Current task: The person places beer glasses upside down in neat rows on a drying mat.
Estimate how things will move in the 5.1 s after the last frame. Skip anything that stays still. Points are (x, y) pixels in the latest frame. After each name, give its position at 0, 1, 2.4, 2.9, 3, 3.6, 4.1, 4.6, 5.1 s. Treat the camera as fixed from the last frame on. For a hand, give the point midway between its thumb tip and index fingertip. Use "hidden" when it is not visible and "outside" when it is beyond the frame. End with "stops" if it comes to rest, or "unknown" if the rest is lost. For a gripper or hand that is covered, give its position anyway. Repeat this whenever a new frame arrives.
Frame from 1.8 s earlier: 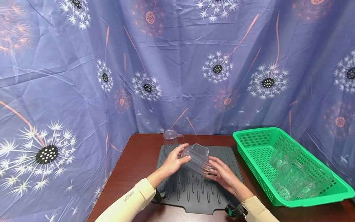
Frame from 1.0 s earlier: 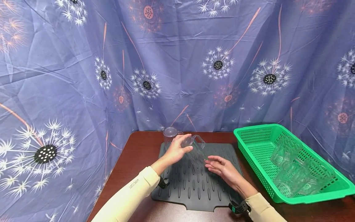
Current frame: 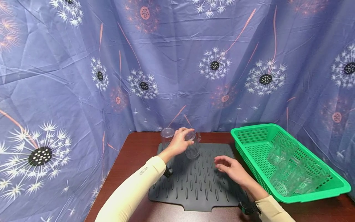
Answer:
left hand: (198, 136) (198, 135) (201, 135) (201, 136) (201, 135) (198, 137) (194, 141) (193, 152) (193, 164)
right hand: (219, 163) (234, 153) (275, 158) (277, 164) (276, 165) (278, 172) (278, 172) (275, 171) (274, 171)

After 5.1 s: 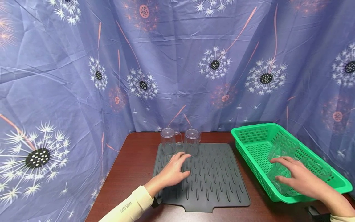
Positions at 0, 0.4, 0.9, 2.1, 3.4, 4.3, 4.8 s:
clear glass beer mug: (283, 176) (283, 174) (282, 171) (278, 165) (259, 149) (239, 153) (227, 156)
left hand: (194, 164) (193, 171) (191, 180) (190, 187) stops
right hand: (275, 171) (278, 168) (279, 166) (282, 157) (276, 142) (255, 147) (242, 149)

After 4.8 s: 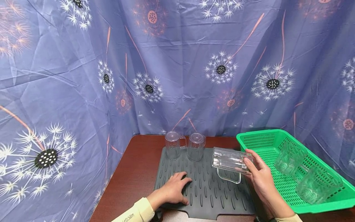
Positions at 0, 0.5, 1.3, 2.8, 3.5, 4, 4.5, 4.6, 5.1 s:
clear glass beer mug: (232, 161) (223, 164) (216, 169) (221, 163) (229, 155) (229, 151) (225, 150) (225, 150) (222, 149)
right hand: (248, 154) (240, 157) (232, 161) (236, 162) (246, 164) (246, 168) (247, 171) stops

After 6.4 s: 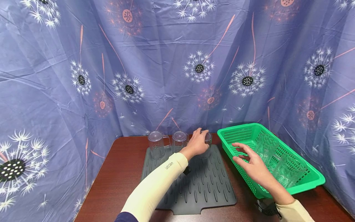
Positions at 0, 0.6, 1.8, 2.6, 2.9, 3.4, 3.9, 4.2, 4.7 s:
left hand: (211, 137) (211, 138) (214, 164) (202, 180) (198, 184) (197, 186) (196, 187) stops
right hand: (235, 151) (245, 142) (254, 134) (259, 134) (259, 134) (261, 138) (262, 141) stops

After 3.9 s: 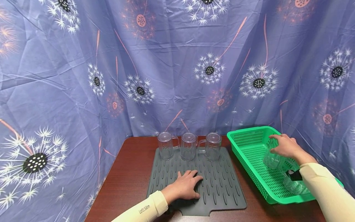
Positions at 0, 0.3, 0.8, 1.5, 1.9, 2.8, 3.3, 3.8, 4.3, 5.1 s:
clear glass beer mug: (275, 154) (274, 154) (273, 154) (271, 151) (269, 146) (263, 142) (255, 143) (248, 146) (241, 151) (227, 157)
right hand: (274, 144) (274, 145) (274, 145) (273, 141) (273, 136) (270, 131) (266, 132) (262, 134) (255, 141) (241, 148)

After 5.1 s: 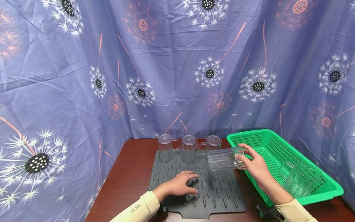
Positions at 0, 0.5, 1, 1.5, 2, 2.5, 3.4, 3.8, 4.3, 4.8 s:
clear glass beer mug: (227, 159) (218, 162) (212, 166) (207, 169) (203, 170) (197, 170) (190, 169) (184, 170) (174, 170) (169, 169)
left hand: (202, 184) (199, 178) (194, 172) (195, 165) (193, 164) (188, 164) (183, 160) (180, 161) (176, 161) (172, 159)
right hand: (240, 150) (232, 153) (226, 158) (221, 161) (217, 162) (212, 162) (213, 165) (216, 166) (222, 165) (224, 164)

